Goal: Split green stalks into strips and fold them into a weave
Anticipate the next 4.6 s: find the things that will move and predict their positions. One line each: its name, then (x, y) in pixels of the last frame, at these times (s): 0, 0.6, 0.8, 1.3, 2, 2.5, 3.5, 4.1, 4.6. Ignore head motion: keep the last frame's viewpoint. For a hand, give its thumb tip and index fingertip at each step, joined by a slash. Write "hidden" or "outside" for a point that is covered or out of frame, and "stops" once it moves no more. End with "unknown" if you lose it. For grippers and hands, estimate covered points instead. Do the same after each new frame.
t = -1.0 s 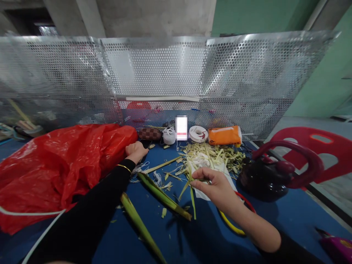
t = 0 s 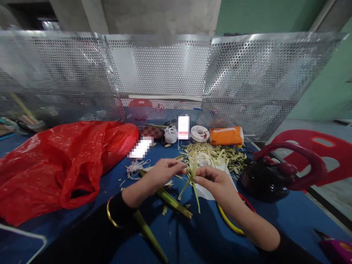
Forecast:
woven pale green leaf strips: (192, 176) (189, 177) (189, 184) (187, 180) (192, 186) (192, 202) (187, 183) (189, 183) (191, 183)
left hand: (182, 162)/(183, 166) (190, 180)/(191, 174) (191, 183)/(193, 183) (180, 163)/(189, 176) (193, 184)/(194, 187) (191, 204)/(194, 212) (190, 182)/(193, 184) (194, 184)/(194, 180) (192, 181)/(194, 181)
right hand: (193, 178)/(194, 177) (193, 181)/(191, 186) (193, 182)/(191, 191) (197, 181)/(189, 172) (198, 174)/(196, 176) (194, 185)/(197, 191) (194, 188)/(189, 190) (192, 197)/(183, 194) (193, 183)/(197, 189)

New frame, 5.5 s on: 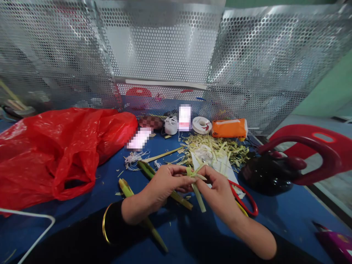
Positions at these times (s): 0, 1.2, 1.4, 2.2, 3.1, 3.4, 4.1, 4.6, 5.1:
left hand: (199, 181)/(198, 176) (197, 178)/(200, 177) (197, 177)/(199, 177) (196, 175)/(194, 174) (195, 176)/(188, 172) (194, 175)/(188, 171) (194, 177)/(189, 173) (194, 180)/(190, 173) (190, 183)/(192, 176)
right hand: (194, 177)/(199, 186) (197, 172)/(200, 176) (196, 173)/(199, 178) (200, 172)/(199, 176) (196, 172)/(197, 175) (195, 172)/(195, 176) (194, 174)/(196, 178) (195, 176)/(195, 179) (195, 179)/(196, 182)

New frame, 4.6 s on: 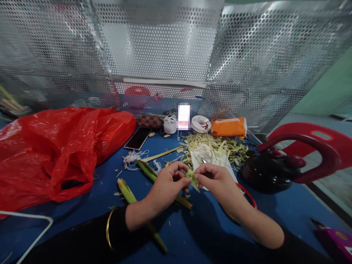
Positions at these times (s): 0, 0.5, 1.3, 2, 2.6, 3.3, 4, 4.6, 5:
left hand: (193, 179)/(189, 173) (190, 183)/(191, 175) (192, 176)/(187, 170) (194, 179)/(191, 171) (193, 180)/(194, 172) (194, 177)/(192, 172) (193, 176)/(195, 174) (192, 179)/(194, 178) (189, 182)/(194, 184)
right hand: (195, 176)/(194, 179) (194, 179)/(195, 181) (196, 174)/(194, 175) (196, 176)/(196, 170) (194, 175)/(195, 169) (193, 172)/(192, 173) (192, 176)/(190, 168) (190, 175)/(192, 174) (191, 177)/(195, 181)

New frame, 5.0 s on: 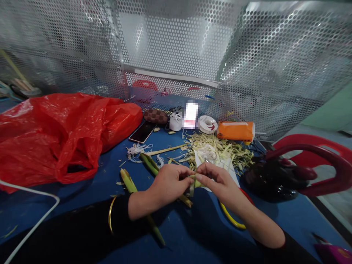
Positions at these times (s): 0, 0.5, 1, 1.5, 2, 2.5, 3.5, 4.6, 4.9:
woven pale green leaf strips: (194, 180) (195, 188) (199, 184) (199, 188) (195, 176) (193, 183) (191, 171) (192, 169) (192, 166)
left hand: (193, 180)/(197, 183) (192, 189)/(197, 192) (203, 187)/(202, 188) (208, 194)/(202, 201) (202, 173)/(197, 181) (201, 180)/(196, 188) (195, 165)/(193, 175) (200, 170)/(200, 174) (201, 171)/(202, 173)
right hand: (196, 175)/(198, 179) (198, 177)/(200, 184) (200, 169)/(201, 176) (201, 171)/(202, 178) (198, 168)/(201, 173) (196, 174)/(198, 175) (194, 192)/(184, 182) (194, 187)/(190, 187) (195, 181)/(192, 178)

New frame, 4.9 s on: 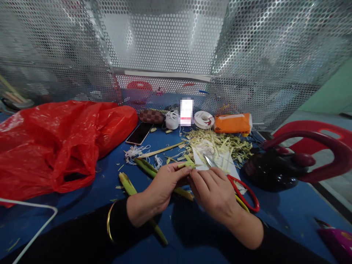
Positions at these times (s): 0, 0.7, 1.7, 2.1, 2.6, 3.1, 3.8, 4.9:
woven pale green leaf strips: (189, 164) (189, 170) (189, 166) (189, 164) (191, 175) (190, 179) (187, 188) (195, 186)
left hand: (198, 168)/(199, 170) (195, 173)/(190, 166) (195, 170)/(190, 167) (193, 169)/(190, 165) (200, 180)/(194, 177) (200, 186)/(195, 186) (197, 196)/(200, 195) (199, 173)/(191, 189)
right hand: (193, 179)/(190, 176) (187, 186)/(185, 193) (200, 174)/(204, 185) (196, 168)/(199, 181) (193, 169)/(197, 179) (198, 168)/(202, 178) (196, 169)/(202, 180) (192, 172)/(196, 176)

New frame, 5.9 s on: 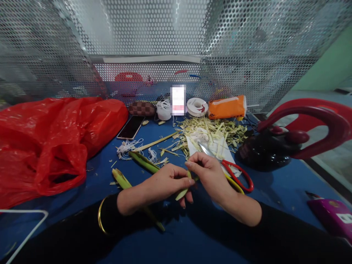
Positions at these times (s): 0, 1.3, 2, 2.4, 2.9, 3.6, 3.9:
woven pale green leaf strips: (189, 182) (191, 192) (184, 170) (186, 176) (180, 155) stops
left hand: (199, 182)/(193, 193) (194, 195)/(198, 199) (191, 163)/(193, 174) (195, 173)/(195, 184) (189, 160)/(188, 163) (188, 158)/(190, 158) (190, 160)/(191, 159)
right hand: (184, 162)/(190, 169) (183, 170)/(184, 176) (188, 160)/(190, 162) (190, 159)/(190, 159) (185, 166)/(192, 178) (183, 166)/(179, 170) (180, 164)/(177, 174)

